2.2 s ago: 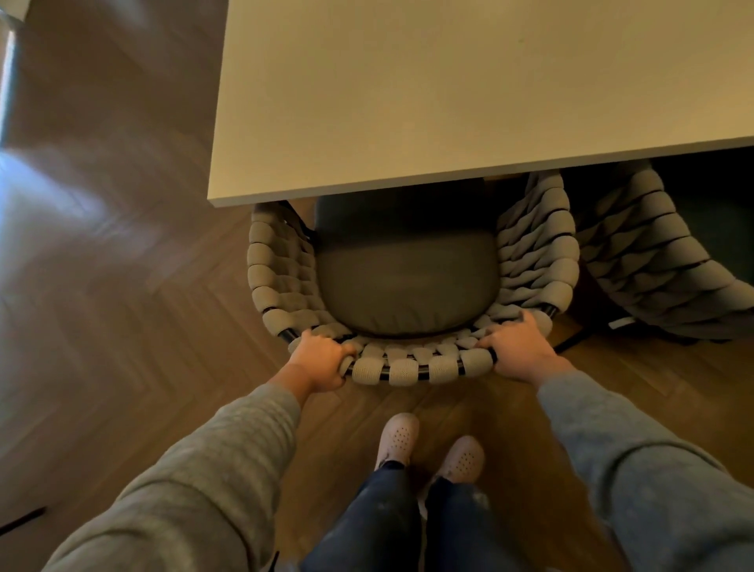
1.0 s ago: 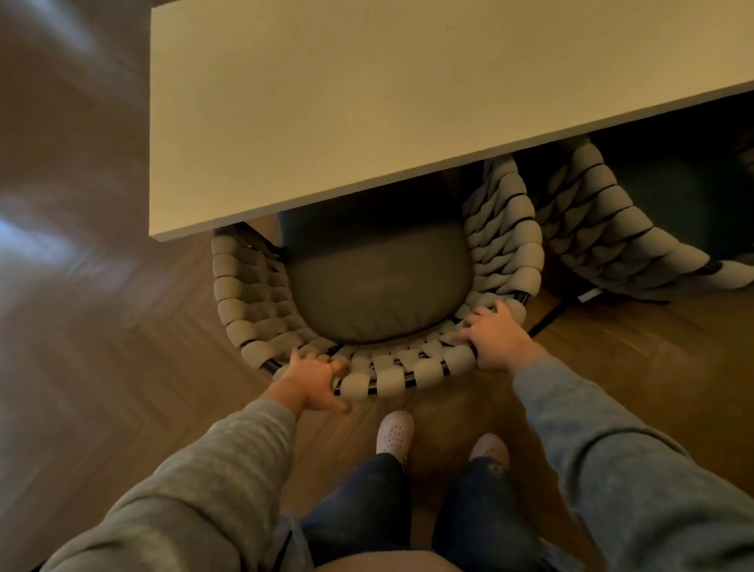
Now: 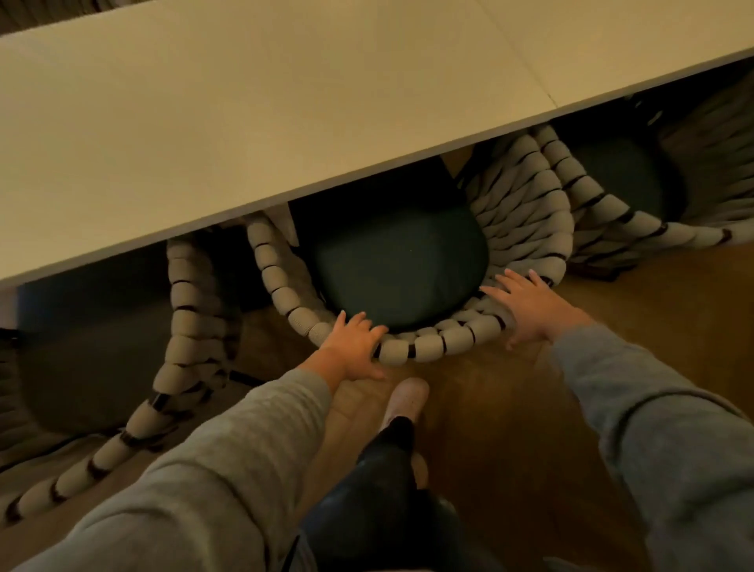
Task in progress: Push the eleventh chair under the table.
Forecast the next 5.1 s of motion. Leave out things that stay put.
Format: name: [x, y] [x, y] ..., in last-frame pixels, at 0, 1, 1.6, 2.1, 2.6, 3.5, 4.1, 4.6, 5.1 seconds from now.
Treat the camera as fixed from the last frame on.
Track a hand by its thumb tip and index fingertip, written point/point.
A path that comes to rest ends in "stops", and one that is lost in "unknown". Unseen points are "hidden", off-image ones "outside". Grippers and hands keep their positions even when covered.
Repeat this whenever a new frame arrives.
woven chair with dark green cushion: [401, 262] [401, 280] [391, 261] [388, 260] stops
left hand: [387, 375]/[386, 326] [391, 404]/[398, 380] [374, 365]/[382, 345] [366, 360]/[378, 340] [515, 280]/[495, 274] outside outside outside outside
right hand: [505, 343]/[482, 284] [523, 351]/[502, 343] [500, 322]/[478, 313] [495, 316]/[477, 309] [519, 293]/[506, 249] outside outside outside outside

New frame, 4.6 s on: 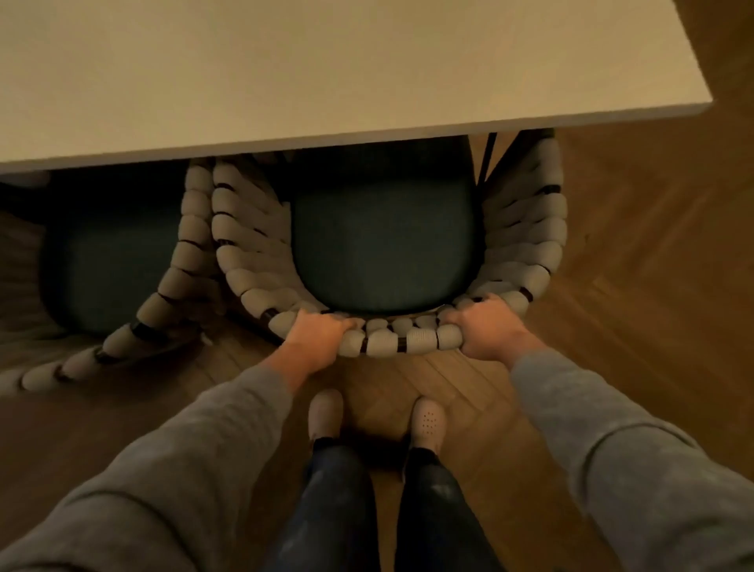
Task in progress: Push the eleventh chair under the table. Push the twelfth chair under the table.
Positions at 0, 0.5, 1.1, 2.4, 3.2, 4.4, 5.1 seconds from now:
woven chair with dark green cushion: [108, 271] [108, 271] [108, 271] [108, 271] [122, 269] [154, 276] [162, 269]
woven chair with dark green cushion: [386, 245] [419, 272] [463, 246] [468, 239] stops
left hand: [339, 343]/[356, 320] [370, 384]/[388, 363] [432, 349]/[446, 326] [373, 340]/[386, 288] outside/[23, 346] [31, 400]/[64, 371] [46, 383]/[76, 357]
right hand: [460, 337]/[443, 327] [499, 386]/[474, 368] [560, 342]/[532, 331] [384, 337]/[379, 266] [128, 351]/[104, 324] [160, 369]/[154, 351] [175, 349]/[168, 337]

